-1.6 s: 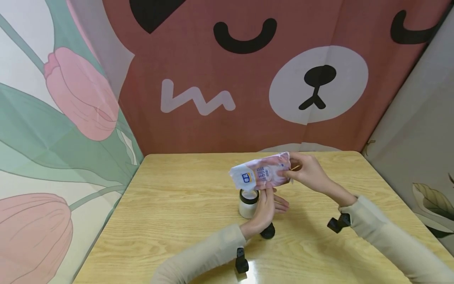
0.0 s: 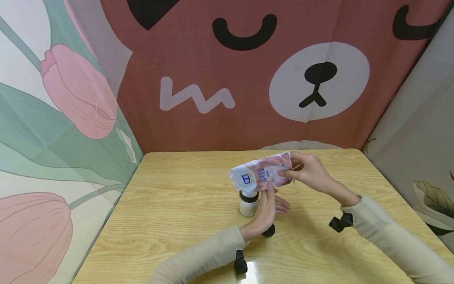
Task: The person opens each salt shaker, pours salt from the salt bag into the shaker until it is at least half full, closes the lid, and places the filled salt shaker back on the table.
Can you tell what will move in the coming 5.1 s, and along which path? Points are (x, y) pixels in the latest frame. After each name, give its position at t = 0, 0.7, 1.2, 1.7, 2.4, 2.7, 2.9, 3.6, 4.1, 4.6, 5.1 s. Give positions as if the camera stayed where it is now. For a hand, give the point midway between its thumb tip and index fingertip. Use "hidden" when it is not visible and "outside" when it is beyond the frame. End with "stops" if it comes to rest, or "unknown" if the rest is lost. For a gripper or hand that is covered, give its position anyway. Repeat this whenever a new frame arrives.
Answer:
pink and white salt bag: (262, 173) (271, 173) (275, 172) (277, 173) (287, 175) (293, 176) (295, 176) (308, 181) (310, 183) (308, 183) (308, 188)
left hand: (276, 187) (276, 186) (278, 187) (281, 188) (285, 190) (284, 188) (285, 188) (291, 187) (294, 191) (292, 192) (290, 194)
right hand: (283, 168) (291, 167) (293, 171) (297, 175) (307, 185) (308, 191) (308, 194) (307, 198) (308, 197) (309, 196) (312, 192)

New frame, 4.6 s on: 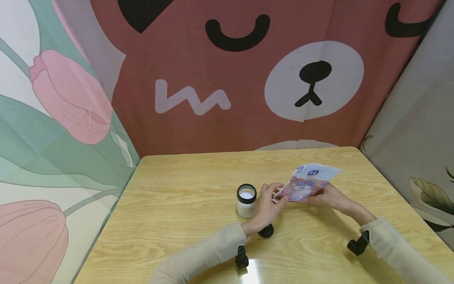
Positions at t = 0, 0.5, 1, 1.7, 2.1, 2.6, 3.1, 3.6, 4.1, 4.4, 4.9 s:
pink and white salt bag: (305, 183) (305, 187) (303, 190) (303, 199) (302, 193) (300, 189) stops
left hand: (289, 192) (287, 194) (288, 202) (285, 207) (288, 204) (287, 199) (286, 196) (285, 192) (287, 190) (285, 188) (284, 187)
right hand: (306, 196) (310, 192) (314, 200) (312, 203) (311, 200) (312, 201) (313, 199) (314, 199) (316, 195) (317, 193) (319, 191)

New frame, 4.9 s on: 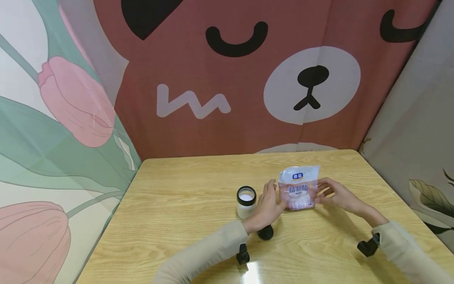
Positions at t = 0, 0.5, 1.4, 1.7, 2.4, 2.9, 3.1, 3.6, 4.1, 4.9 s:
left hand: (284, 188) (282, 187) (282, 182) (281, 182) (268, 178) (260, 174) (258, 174) (252, 178) (252, 190) (252, 196)
right hand: (318, 193) (321, 188) (321, 187) (319, 187) (303, 197) (289, 205) (286, 208) (273, 217) (266, 221) (264, 226)

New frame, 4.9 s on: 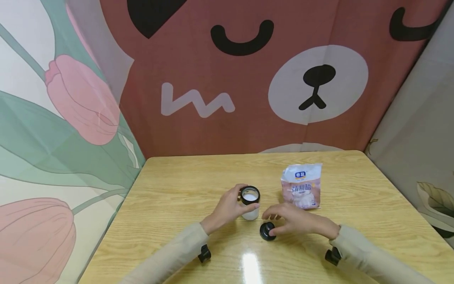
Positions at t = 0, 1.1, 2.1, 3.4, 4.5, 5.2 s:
black salt shaker lid: (267, 230) (268, 228) (268, 220) (268, 210) (261, 196) (253, 190)
right hand: (268, 227) (268, 227) (267, 220) (267, 206) (263, 192) (257, 185)

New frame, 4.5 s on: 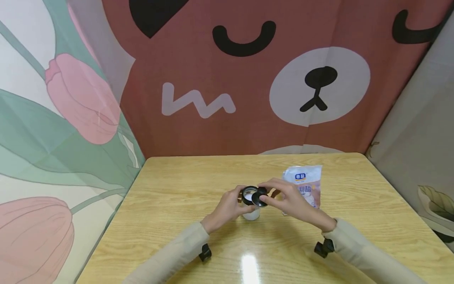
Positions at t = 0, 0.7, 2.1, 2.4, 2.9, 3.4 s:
black salt shaker lid: (260, 197) (253, 192) stops
right hand: (263, 193) (256, 186) (251, 189) stops

